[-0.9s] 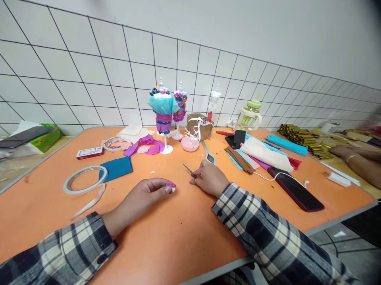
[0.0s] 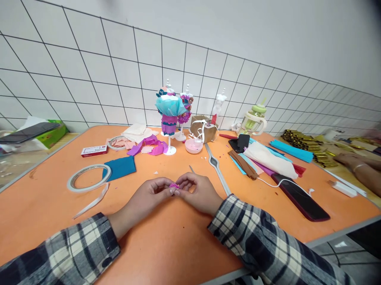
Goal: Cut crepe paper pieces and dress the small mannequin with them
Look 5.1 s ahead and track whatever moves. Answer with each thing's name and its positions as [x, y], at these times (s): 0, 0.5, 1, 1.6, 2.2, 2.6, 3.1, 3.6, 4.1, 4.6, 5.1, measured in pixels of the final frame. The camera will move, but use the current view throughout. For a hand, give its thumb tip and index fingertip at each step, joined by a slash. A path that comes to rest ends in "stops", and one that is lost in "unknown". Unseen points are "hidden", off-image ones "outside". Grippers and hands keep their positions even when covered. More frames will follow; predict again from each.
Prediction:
small magenta and pale pink crepe paper piece: [174, 187] [173, 186] [176, 184] [176, 189] [177, 183] [177, 192] [178, 189] [179, 190] [181, 192] [177, 187] [178, 186]
left hand: [177, 190]/[177, 192] [175, 190]/[178, 190] [175, 184]/[179, 178] [177, 189]/[174, 191] [178, 188]/[177, 190] [177, 193]/[177, 197] [177, 188]/[176, 191] [178, 191]/[177, 195] [178, 191]/[177, 195] [179, 190]/[176, 194] [180, 191]/[179, 183]
right hand: [174, 193]/[176, 187] [175, 189]/[175, 187] [180, 186]/[180, 185] [177, 191]/[178, 191] [181, 184]/[180, 185] [179, 190]/[180, 190] [176, 188]/[179, 187] [181, 186]/[183, 187] [180, 188]/[182, 189] [180, 184]/[179, 183] [181, 183]/[181, 185]

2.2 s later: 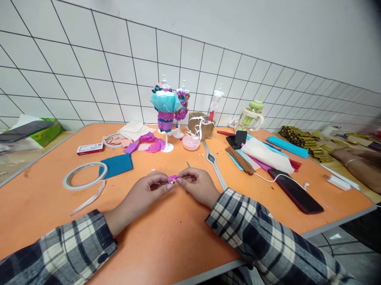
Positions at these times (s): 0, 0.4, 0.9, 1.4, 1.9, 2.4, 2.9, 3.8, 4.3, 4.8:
small metal scissors: [189, 166] [189, 166] [189, 166] [189, 166] [189, 166] [189, 166] [189, 166] [198, 171] [195, 166] [178, 186]
small magenta and pale pink crepe paper piece: [173, 179] [174, 188] [174, 185] [176, 186] [177, 187] [174, 183] [174, 182] [164, 178] [165, 180] [167, 183]
left hand: [174, 184]/[174, 186] [174, 189]/[173, 192] [173, 184]/[172, 187] [174, 187]/[174, 190] [174, 187]/[174, 191] [175, 186]/[173, 190] [176, 187]/[176, 179] [167, 180]/[165, 184] [167, 181]/[165, 186] [166, 185]/[167, 187]
right hand: [177, 180]/[177, 181] [175, 186]/[177, 186] [173, 183]/[176, 183] [178, 182]/[180, 183] [176, 184]/[178, 184] [177, 180]/[176, 179] [177, 179]/[178, 181] [202, 177]/[203, 177] [197, 173]/[194, 172] [178, 209]/[181, 198]

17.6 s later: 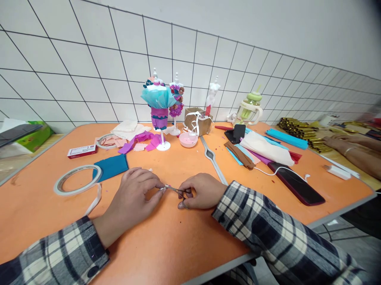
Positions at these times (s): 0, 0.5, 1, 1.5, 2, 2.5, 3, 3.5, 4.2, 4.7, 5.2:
small metal scissors: [178, 190] [178, 190] [178, 190] [187, 170] [184, 172] stops
small magenta and pale pink crepe paper piece: [164, 188] [165, 188] [165, 188] [168, 190] [171, 196] [173, 200] [174, 183] [166, 185] [170, 187] [170, 189] [162, 178]
left hand: [164, 189]/[163, 190] [163, 189]/[163, 190] [164, 189]/[164, 190] [171, 191]/[169, 193] [171, 196]/[171, 200] [173, 200]/[172, 202] [173, 193]/[174, 179] [173, 188]/[170, 196] [174, 193]/[173, 194] [175, 194]/[173, 197] [166, 184]/[165, 185]
right hand: [179, 208]/[181, 199] [180, 206]/[181, 200] [180, 206]/[180, 200] [183, 182]/[187, 174] [187, 180]/[185, 177] [174, 200]/[174, 198] [176, 184]/[178, 184] [175, 183]/[174, 184] [174, 191]/[174, 191] [174, 193]/[175, 194] [189, 181]/[187, 178]

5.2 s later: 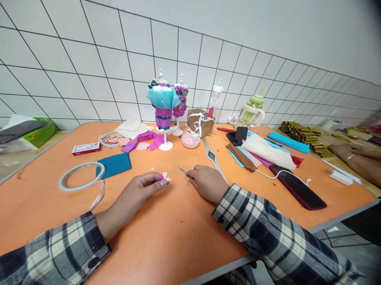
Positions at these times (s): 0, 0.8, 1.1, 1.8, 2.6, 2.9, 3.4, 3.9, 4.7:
small metal scissors: [185, 172] [185, 174] [173, 187] [171, 194] stops
small magenta and pale pink crepe paper piece: [165, 177] [152, 168] [155, 170] [161, 173] stops
left hand: [168, 183]/[167, 184] [157, 173]/[157, 171] [161, 174]/[161, 174] [167, 177]/[166, 179] stops
right hand: [191, 181]/[189, 178] [191, 182]/[186, 174] [166, 203]/[170, 196] [160, 215]/[169, 207] [162, 212]/[169, 209] [160, 211]/[167, 209] [157, 210]/[165, 207] stops

